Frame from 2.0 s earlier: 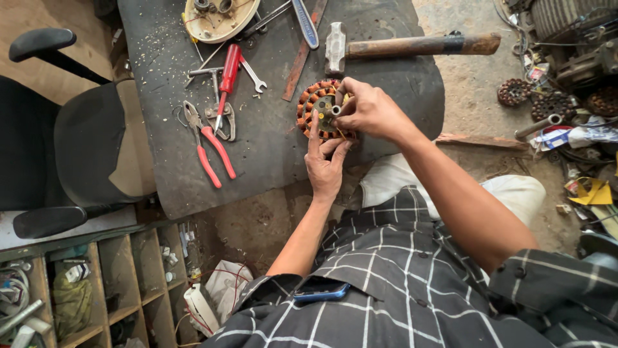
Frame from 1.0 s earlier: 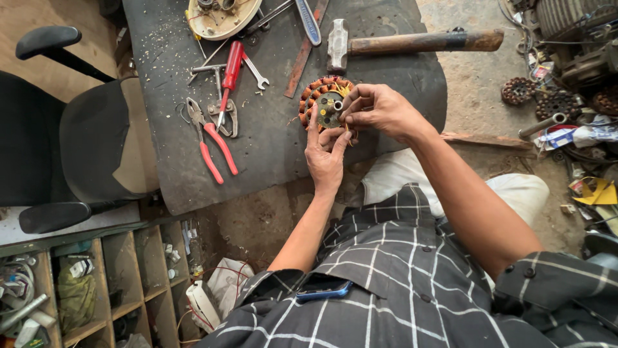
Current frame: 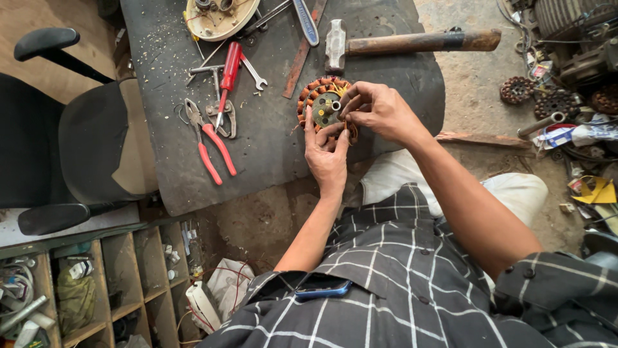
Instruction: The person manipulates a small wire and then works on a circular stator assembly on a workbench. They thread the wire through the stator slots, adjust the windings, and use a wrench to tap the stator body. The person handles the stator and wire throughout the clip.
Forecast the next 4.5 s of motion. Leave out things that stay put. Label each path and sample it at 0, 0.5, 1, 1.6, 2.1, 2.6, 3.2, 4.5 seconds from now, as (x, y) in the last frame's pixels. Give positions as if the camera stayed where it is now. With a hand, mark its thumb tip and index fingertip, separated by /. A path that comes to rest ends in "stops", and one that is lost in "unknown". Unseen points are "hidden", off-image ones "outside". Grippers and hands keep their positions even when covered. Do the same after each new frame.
left hand: (347, 132)/(307, 107) (346, 132)/(308, 108) (348, 131)/(310, 107) (346, 132)/(309, 107) (347, 133)/(311, 108) (347, 131)/(313, 108) (352, 129)/(316, 101) (348, 127)/(317, 98)
right hand: (350, 117)/(344, 106) (353, 118)/(347, 106) (353, 123)/(349, 107) (355, 122)/(347, 108) (352, 127)/(346, 112) (350, 128)/(345, 111) (357, 130)/(344, 116) (349, 116)/(350, 106)

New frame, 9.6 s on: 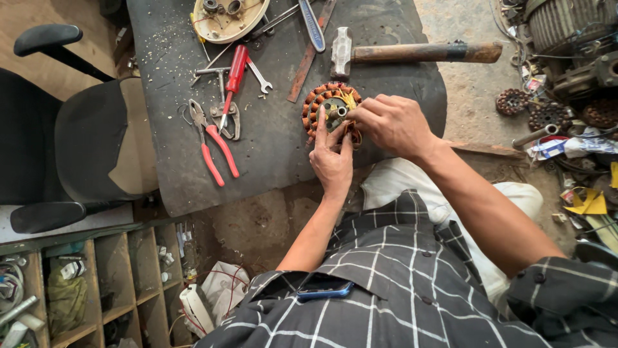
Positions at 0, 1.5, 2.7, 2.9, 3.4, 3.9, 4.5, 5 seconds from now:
left hand: (349, 133)/(320, 104) (348, 132)/(319, 104) (343, 146)/(318, 106) (345, 153)/(319, 107) (341, 118)/(314, 81) (355, 80)/(362, 63) (333, 79)/(336, 60) (335, 80)/(336, 63)
right hand: (359, 128)/(353, 116) (354, 127)/(357, 115) (344, 132)/(356, 126) (347, 138)/(357, 128) (344, 125)/(356, 124) (349, 115)/(358, 111) (344, 106)/(351, 98) (342, 110)/(348, 104)

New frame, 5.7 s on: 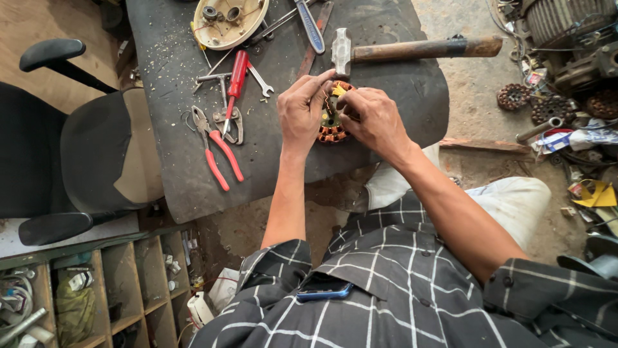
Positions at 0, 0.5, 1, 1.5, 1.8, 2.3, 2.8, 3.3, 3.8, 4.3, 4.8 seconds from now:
thin copper wire: hidden hidden hidden hidden (286, 71) (286, 73) (293, 72) (287, 64) (281, 58) (265, 59) (242, 56)
left hand: (330, 81)/(331, 67) (319, 82)/(322, 69) (312, 82)/(316, 64) (302, 74)/(307, 56) (299, 75)/(303, 56) (300, 77)/(304, 57) (305, 78)/(310, 57) (300, 68)/(305, 46) (296, 64)/(299, 39) (278, 68)/(285, 48) (263, 60)/(269, 38)

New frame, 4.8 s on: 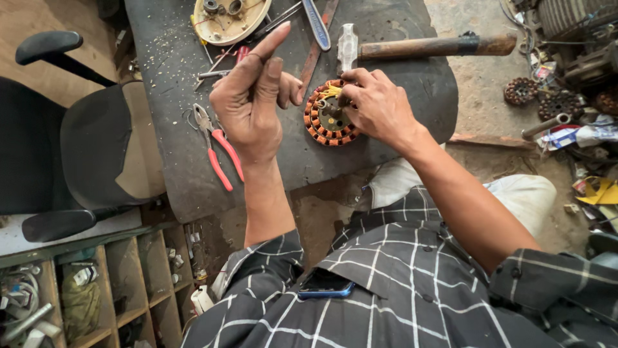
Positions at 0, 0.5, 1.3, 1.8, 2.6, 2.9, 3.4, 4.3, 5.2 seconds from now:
thin copper wire: (254, 56) (213, 78) (264, 136) (323, 70) (321, 53) (326, 55) (313, 56) (323, 58) (322, 61)
left hand: (276, 60)/(282, 37) (246, 78)/(254, 53) (302, 93)/(300, 70) (347, 67)/(345, 44) (352, 56)/(359, 47) (354, 58)/(360, 48) (347, 59)/(353, 51) (355, 63)/(361, 57) (354, 64)/(360, 56)
right hand: (346, 113)/(346, 101) (338, 99)/(334, 84) (337, 82)/(334, 77) (359, 68)/(359, 59) (361, 70)/(361, 56) (365, 72)/(366, 61) (370, 88)/(368, 80) (370, 76)/(378, 74) (367, 81)/(366, 79)

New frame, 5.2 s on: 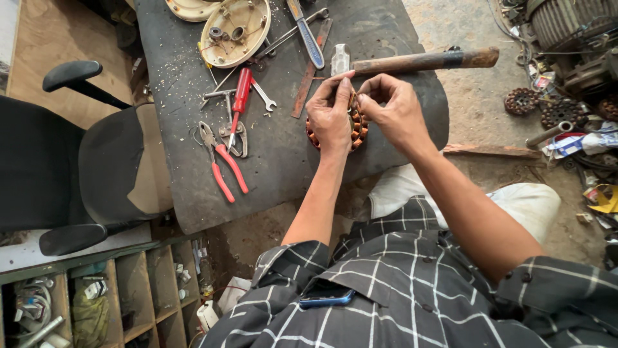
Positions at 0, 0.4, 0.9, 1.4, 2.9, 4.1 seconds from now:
thin copper wire: (317, 78) (317, 79) (315, 77) (315, 77) (304, 77) (301, 76)
right hand: (359, 95)/(359, 93) (359, 89)/(359, 91) (359, 96)/(366, 88) (359, 95)/(358, 97) (367, 85)/(362, 98) (356, 104)/(362, 96)

